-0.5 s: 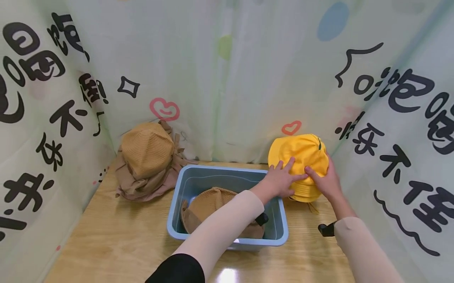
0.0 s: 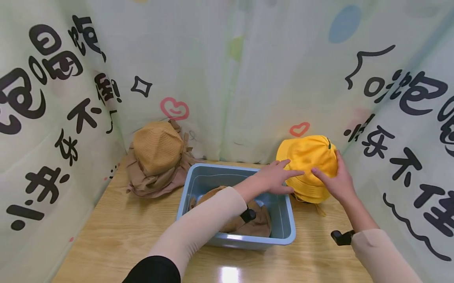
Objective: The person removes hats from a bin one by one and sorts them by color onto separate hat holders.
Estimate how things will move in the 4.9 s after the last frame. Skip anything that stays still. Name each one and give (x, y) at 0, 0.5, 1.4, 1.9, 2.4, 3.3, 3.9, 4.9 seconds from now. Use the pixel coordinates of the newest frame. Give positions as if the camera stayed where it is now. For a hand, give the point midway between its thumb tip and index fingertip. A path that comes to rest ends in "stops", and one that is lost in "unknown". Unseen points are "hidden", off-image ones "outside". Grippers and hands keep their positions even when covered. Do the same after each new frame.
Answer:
tan knit bucket hat with brown brim: (233, 218) (233, 218) (233, 218) (233, 218) (233, 218) (233, 218) (229, 207) (226, 202)
left hand: (303, 180) (287, 173) (259, 172) (247, 173) (243, 179) (238, 194) (237, 197) (239, 189)
right hand: (330, 158) (319, 166) (281, 192) (272, 207) stops

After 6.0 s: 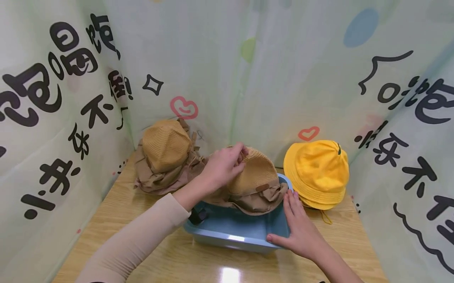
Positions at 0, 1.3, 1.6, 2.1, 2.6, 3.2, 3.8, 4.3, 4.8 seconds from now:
tan knit bucket hat with brown brim: (248, 181) (238, 163) (229, 155) (213, 139) (195, 126) (178, 125) (170, 133) (169, 133) (176, 141)
left hand: (251, 158) (232, 134) (223, 125) (206, 111) (185, 96) (169, 95) (166, 104) (168, 109) (177, 113)

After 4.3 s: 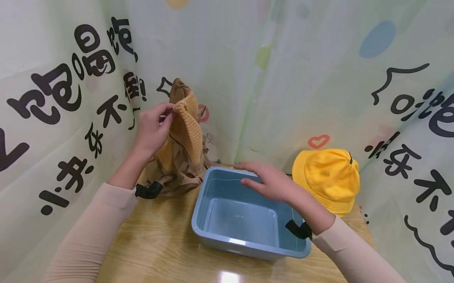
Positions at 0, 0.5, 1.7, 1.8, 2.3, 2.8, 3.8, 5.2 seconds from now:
tan knit bucket hat with brown brim: (186, 136) (194, 143) (194, 147) (191, 146) (185, 146) (183, 146) (184, 148) (180, 147)
left hand: (184, 111) (193, 116) (193, 119) (189, 117) (179, 116) (182, 116) (204, 131) (197, 129)
right hand: (243, 174) (213, 131) (220, 125) (220, 125) (214, 129) (210, 129) (207, 131) (203, 137)

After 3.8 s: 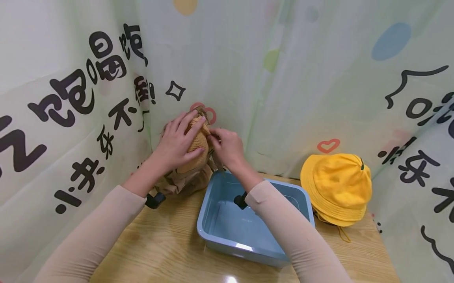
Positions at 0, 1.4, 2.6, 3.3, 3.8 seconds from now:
left hand: (211, 134) (204, 132) (205, 134) (173, 132) (171, 136)
right hand: (214, 134) (210, 139) (204, 135) (214, 144) (213, 142)

